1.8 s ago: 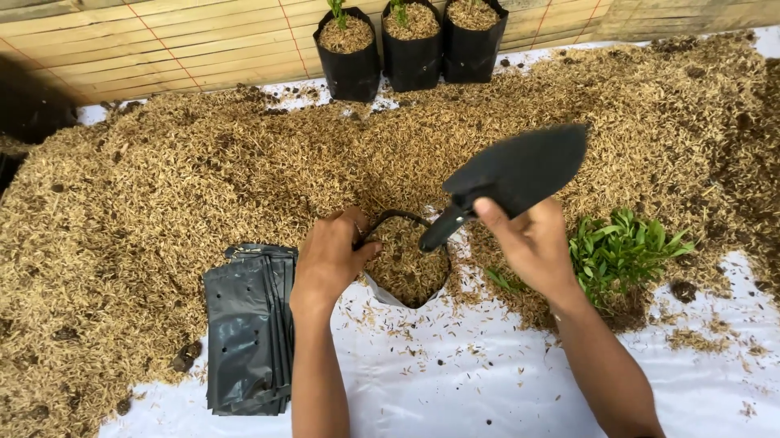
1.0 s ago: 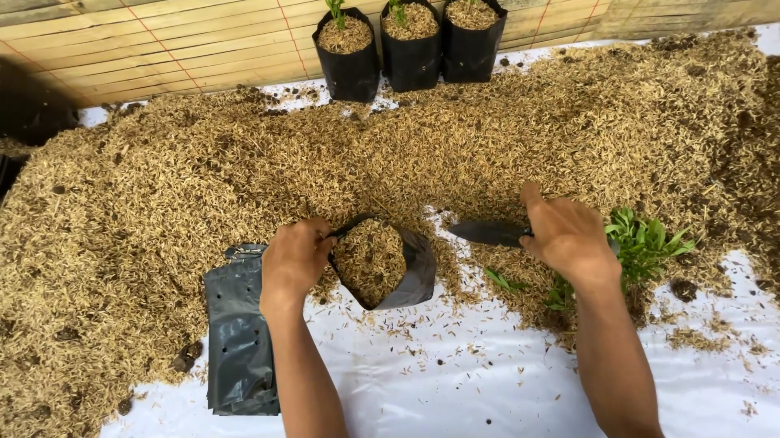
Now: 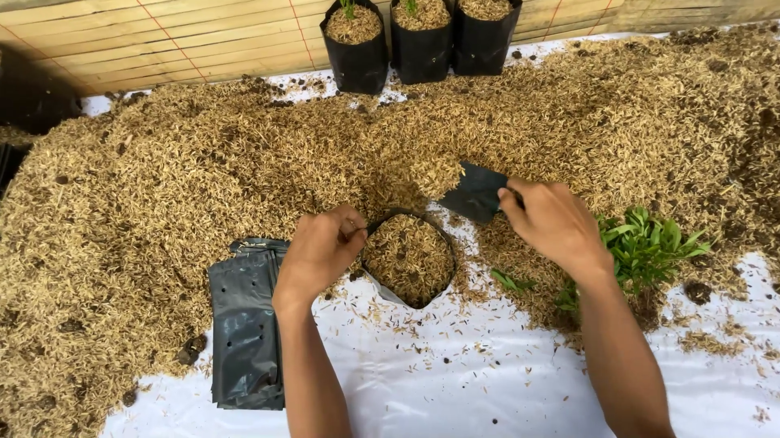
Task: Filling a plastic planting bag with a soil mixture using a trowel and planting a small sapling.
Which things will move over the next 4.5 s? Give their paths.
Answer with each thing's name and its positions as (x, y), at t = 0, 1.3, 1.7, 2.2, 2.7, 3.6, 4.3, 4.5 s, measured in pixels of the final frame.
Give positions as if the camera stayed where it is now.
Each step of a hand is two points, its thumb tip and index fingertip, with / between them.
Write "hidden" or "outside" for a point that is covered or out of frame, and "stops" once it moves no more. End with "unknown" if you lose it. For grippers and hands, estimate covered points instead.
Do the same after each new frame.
black hand trowel: (478, 193) (470, 210) (476, 215) stops
open black planting bag with soil: (408, 258) (436, 263) (444, 263) stops
small green sapling: hidden hidden hidden hidden hidden (555, 265) (407, 214) (400, 215)
left hand: (359, 240)/(364, 229) (405, 268)/(421, 264) (416, 268)/(419, 265) (417, 261)/(423, 255) (454, 246)/(461, 238) (552, 294)/(554, 290) (423, 242)/(425, 228) (404, 255)/(402, 245)
right hand: (515, 197)/(512, 194) (485, 220)/(480, 198) (557, 274)/(542, 259) (585, 305)/(581, 285) (586, 315)/(598, 307) (593, 323)/(573, 302) (546, 311)/(538, 290) (492, 276)/(474, 264)

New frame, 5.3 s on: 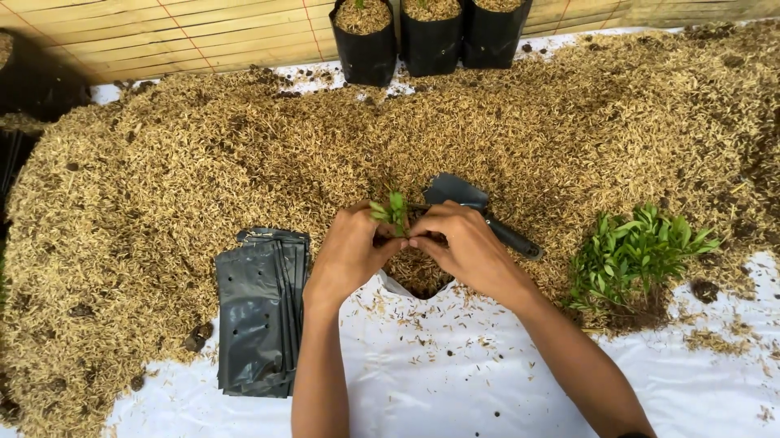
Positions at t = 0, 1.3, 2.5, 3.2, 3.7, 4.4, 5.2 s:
black hand trowel: (466, 198) (466, 198) (466, 198) (479, 191) (482, 187) (539, 223) (526, 193)
small green sapling: (394, 213) (422, 218) (450, 191) (414, 196) (452, 213) (454, 225) (444, 212)
left hand: (402, 248)/(400, 237) (382, 307)/(364, 209) (438, 229)/(445, 218) (420, 225)/(423, 213) (441, 227)/(444, 217) (444, 241)/(443, 229) (442, 232)/(440, 224)
right hand: (420, 245)/(411, 240) (415, 244)/(425, 243) (445, 228)/(445, 194) (499, 229)/(498, 201) (510, 226)/(508, 184) (576, 232)/(572, 224) (560, 209)/(550, 179)

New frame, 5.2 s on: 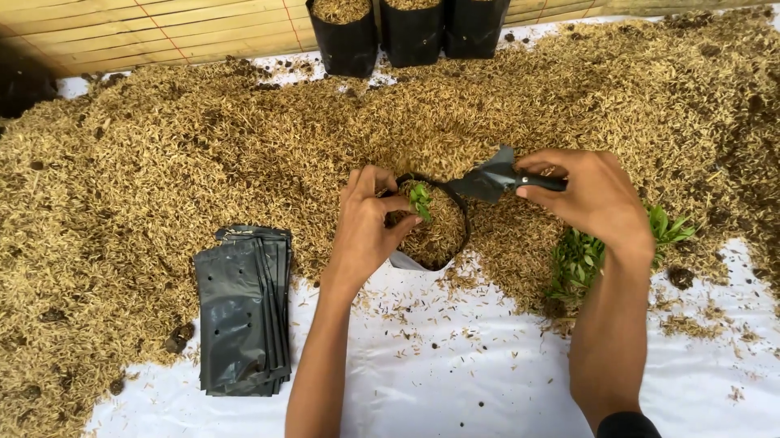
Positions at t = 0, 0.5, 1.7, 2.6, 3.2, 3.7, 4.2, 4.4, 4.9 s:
black hand trowel: (494, 179) (514, 160) (492, 167) (466, 175) (461, 155) (441, 169) (490, 144) (497, 149) (478, 169)
small green sapling: (419, 201) (419, 201) (422, 199) (447, 223) (447, 223) (445, 221) (440, 195) (440, 195) (458, 200)
left hand: (417, 221)/(416, 213) (419, 222)/(417, 210) (419, 220)/(418, 211) (429, 230)/(431, 223) (428, 230)/(429, 226) (425, 228)/(427, 224) (424, 221)/(425, 200) (401, 220)/(406, 207) (441, 226)/(441, 205)
right hand: (532, 194)/(522, 165) (564, 176)/(552, 153) (543, 185)/(533, 156) (512, 197)/(500, 181) (499, 151)/(500, 146) (480, 154)/(478, 136) (526, 148)/(529, 147) (527, 158)/(537, 153) (504, 168)/(520, 163)

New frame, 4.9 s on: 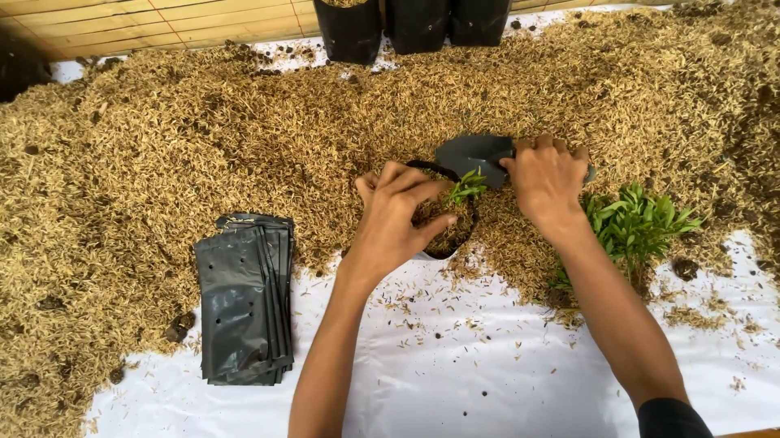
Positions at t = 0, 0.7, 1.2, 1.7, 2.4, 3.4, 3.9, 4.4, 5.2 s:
black hand trowel: (485, 158) (538, 110) (549, 102) (572, 119) (548, 152) (519, 119) (539, 134) (550, 199) (579, 178)
small green sapling: (464, 189) (439, 180) (454, 188) (422, 184) (425, 183) (433, 191) (434, 187) stops
left hand: (447, 215)/(447, 194) (419, 216)/(426, 201) (433, 215)/(436, 202) (419, 214)/(417, 208) (421, 215)/(419, 206) (411, 219)/(416, 210) (413, 225)/(415, 212) (410, 235)/(409, 215) (416, 238)/(420, 230)
right hand: (509, 158)/(525, 154) (541, 149)/(533, 140) (495, 138)/(490, 126) (498, 152)/(495, 140) (482, 176)/(480, 175) (465, 153)/(461, 146) (477, 164)/(483, 142) (480, 207)/(477, 192) (497, 191)/(495, 178)

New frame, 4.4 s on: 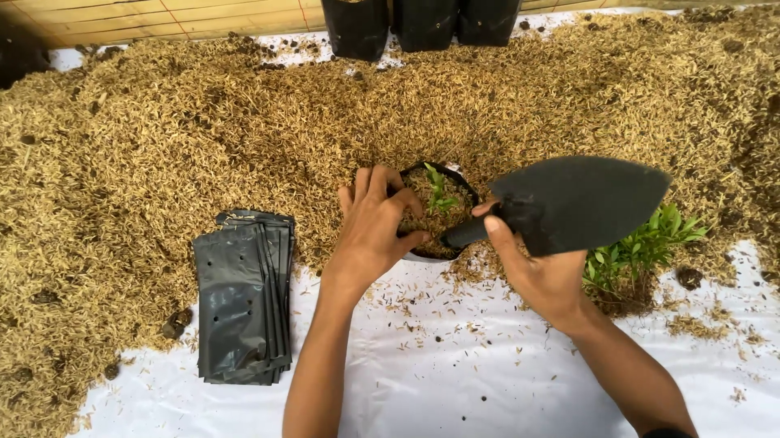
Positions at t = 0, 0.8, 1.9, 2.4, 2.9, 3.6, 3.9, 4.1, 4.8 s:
black hand trowel: (563, 207) (595, 187) (619, 166) (607, 159) (552, 183) (620, 80) (520, 217) (504, 208) (484, 169)
small green sapling: (439, 191) (439, 191) (439, 191) (439, 191) (434, 198) (432, 201) (429, 202) (430, 206) (425, 200)
left hand: (416, 238)/(416, 218) (422, 242)/(426, 234) (419, 226)/(428, 219) (414, 226)/(424, 211) (428, 220)/(426, 213) (429, 222)/(425, 210) (429, 226)/(424, 206) (426, 223)/(423, 215) (425, 223)/(420, 215)
right hand: (491, 213)/(488, 198) (508, 197)/(507, 184) (524, 184)/(518, 175) (519, 176)/(515, 159) (483, 189)/(482, 175) (559, 167)/(571, 137) (558, 238)/(558, 215) (542, 231)/(532, 220) (518, 192)/(517, 175)

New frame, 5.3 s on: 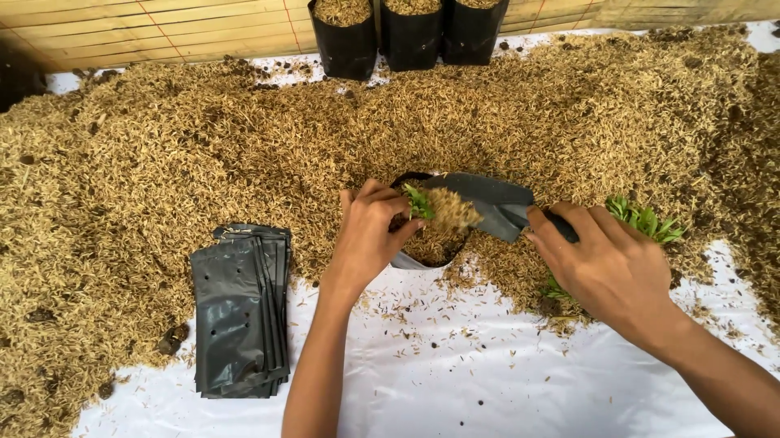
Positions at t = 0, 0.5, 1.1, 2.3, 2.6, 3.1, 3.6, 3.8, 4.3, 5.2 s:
black hand trowel: (494, 207) (472, 183) (461, 164) (511, 160) (497, 157) (484, 173) (491, 205) (463, 187) (456, 171) (512, 242)
thin pale twig: hidden (466, 227) (466, 227) (466, 227) (462, 227) (437, 244) hidden hidden hidden hidden
left hand: (422, 230)/(413, 217) (419, 228)/(413, 221) (408, 230)/(409, 218) (408, 210)/(407, 202) (384, 201)/(395, 191) (416, 254)/(426, 245) (364, 222)/(378, 212) (388, 228)/(395, 217) (398, 244)/(396, 234) (405, 207)/(403, 200)
right hand: (544, 224)/(542, 203) (505, 196)/(506, 187) (486, 182)/(483, 167) (490, 228)/(485, 200) (488, 224)/(491, 211) (480, 230)/(482, 209) (526, 218)/(528, 209) (492, 212)/(493, 204) (480, 197)/(476, 178) (571, 255)/(555, 229)

